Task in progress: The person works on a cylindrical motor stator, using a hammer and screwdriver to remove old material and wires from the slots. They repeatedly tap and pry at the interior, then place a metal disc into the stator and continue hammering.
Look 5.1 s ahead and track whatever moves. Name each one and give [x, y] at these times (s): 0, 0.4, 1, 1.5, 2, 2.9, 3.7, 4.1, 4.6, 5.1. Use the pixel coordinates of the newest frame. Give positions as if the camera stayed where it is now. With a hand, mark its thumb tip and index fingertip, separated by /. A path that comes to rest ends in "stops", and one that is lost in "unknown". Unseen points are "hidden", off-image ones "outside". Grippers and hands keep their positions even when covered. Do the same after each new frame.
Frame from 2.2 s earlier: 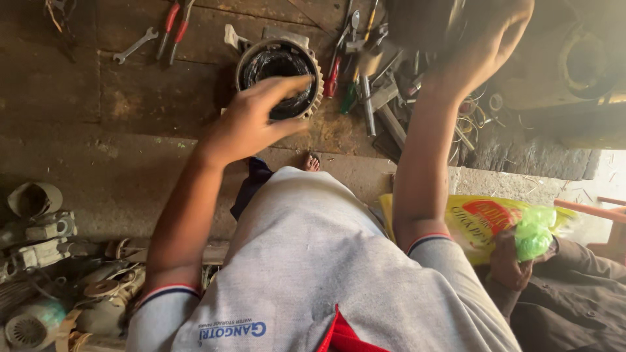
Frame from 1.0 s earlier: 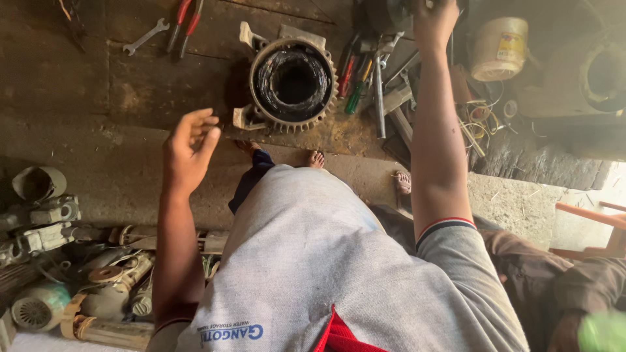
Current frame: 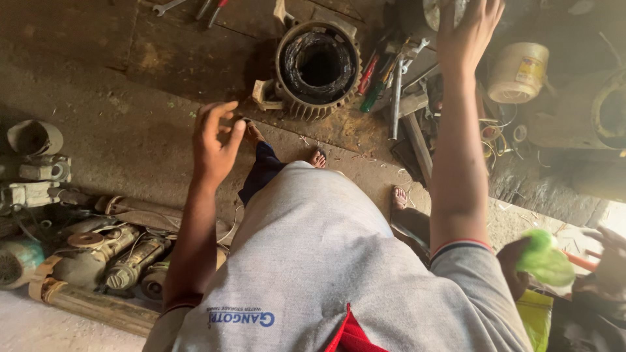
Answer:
finned cylindrical motor stator: [316, 66] [316, 66] [300, 72] [299, 70] [297, 89] [334, 92] [305, 75] stops
metal rotor with shaft: [428, 15] [421, 32] stops
small open-ended wrench: [170, 5] [170, 5] [170, 5] [172, 7] outside stops
red-handled pliers: [214, 7] [214, 7] [214, 7] outside outside stops
left hand: [244, 122]/[236, 104] [301, 104]/[292, 78] [220, 57]/[205, 41] [204, 7]/outside outside [276, 20]/[286, 49] [241, 127]/[237, 119] [258, 127]/[254, 120] [261, 137]/[254, 129] [316, 102]/[298, 87]
right hand: [448, 7]/outside [359, 92]/[370, 74] [323, 73]/[331, 45] [311, 68]/[325, 45] [329, 96]/[339, 65] [396, 71]/[375, 57] [429, 134]/[446, 131] [425, 141]/[442, 131] [426, 140]/[437, 139] [423, 135]/[431, 139]

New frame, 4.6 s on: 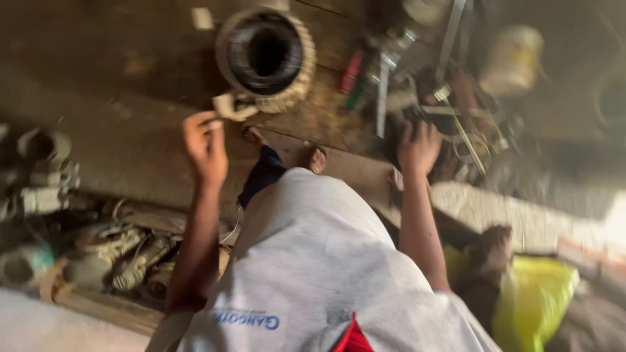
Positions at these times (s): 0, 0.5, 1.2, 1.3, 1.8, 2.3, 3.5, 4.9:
left hand: [216, 120]/[209, 112] [277, 79]/[258, 63] [274, 76]/[258, 70] [273, 77]/[258, 72] [275, 75]/[261, 70] [275, 77]/[261, 72] [264, 86]/[252, 73] [198, 53]/[195, 46]
right hand: [409, 122]/[421, 121] [405, 117]/[414, 122] [290, 79]/[288, 84] [303, 95]/[296, 99] [336, 114]/[344, 119] [333, 115]/[342, 122] [326, 116]/[335, 125] [317, 113]/[326, 122]

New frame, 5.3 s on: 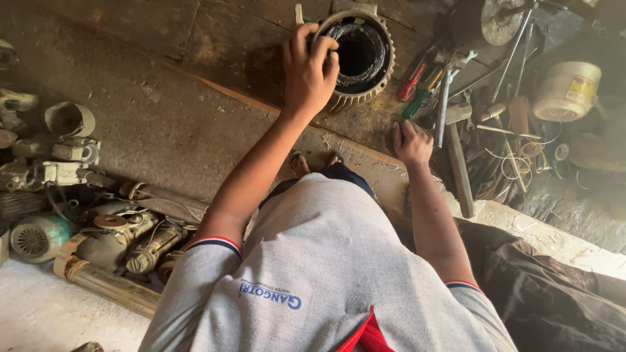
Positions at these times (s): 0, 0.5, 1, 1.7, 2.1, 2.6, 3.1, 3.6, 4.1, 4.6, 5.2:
left hand: [332, 56]/[330, 49] [336, 37]/[333, 44] [313, 26]/[303, 23] [333, 42]/[326, 29] [335, 42]/[329, 29] [337, 43]/[330, 31] [336, 43]/[329, 31] [328, 41]/[324, 28] [326, 40]/[324, 26] [352, 52]/[341, 52] [320, 63]/[314, 52]
right hand: [397, 122]/[402, 131] [397, 119]/[403, 128] [398, 114]/[404, 121] [399, 114]/[407, 122] [399, 113]/[406, 123] [399, 114]/[406, 123] [399, 114]/[406, 124] [401, 114]/[408, 123] [411, 109]/[406, 113] [358, 74]/[368, 47] [354, 76]/[362, 51]

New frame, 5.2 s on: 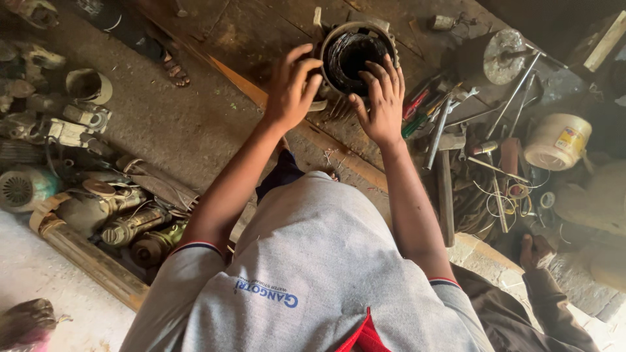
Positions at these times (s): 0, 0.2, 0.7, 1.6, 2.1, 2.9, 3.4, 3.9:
flat metal chisel: hidden hidden [261, 27] [321, 90] [398, 175] [416, 200] [399, 181] [369, 170]
left hand: [319, 74]/[317, 62] [274, 67]/[273, 59] [249, 44]/[247, 21] [321, 121]/[317, 110] [405, 194]/[420, 173] [421, 231]/[439, 217] [396, 176]/[393, 164] [358, 165]/[359, 149]
right hand: [350, 93]/[363, 71] [350, 93]/[364, 71] [342, 99]/[355, 76] [320, 148]/[323, 122] [384, 183]/[363, 178] [370, 187]/[364, 176] [395, 197]/[384, 196] [374, 190]/[370, 193]

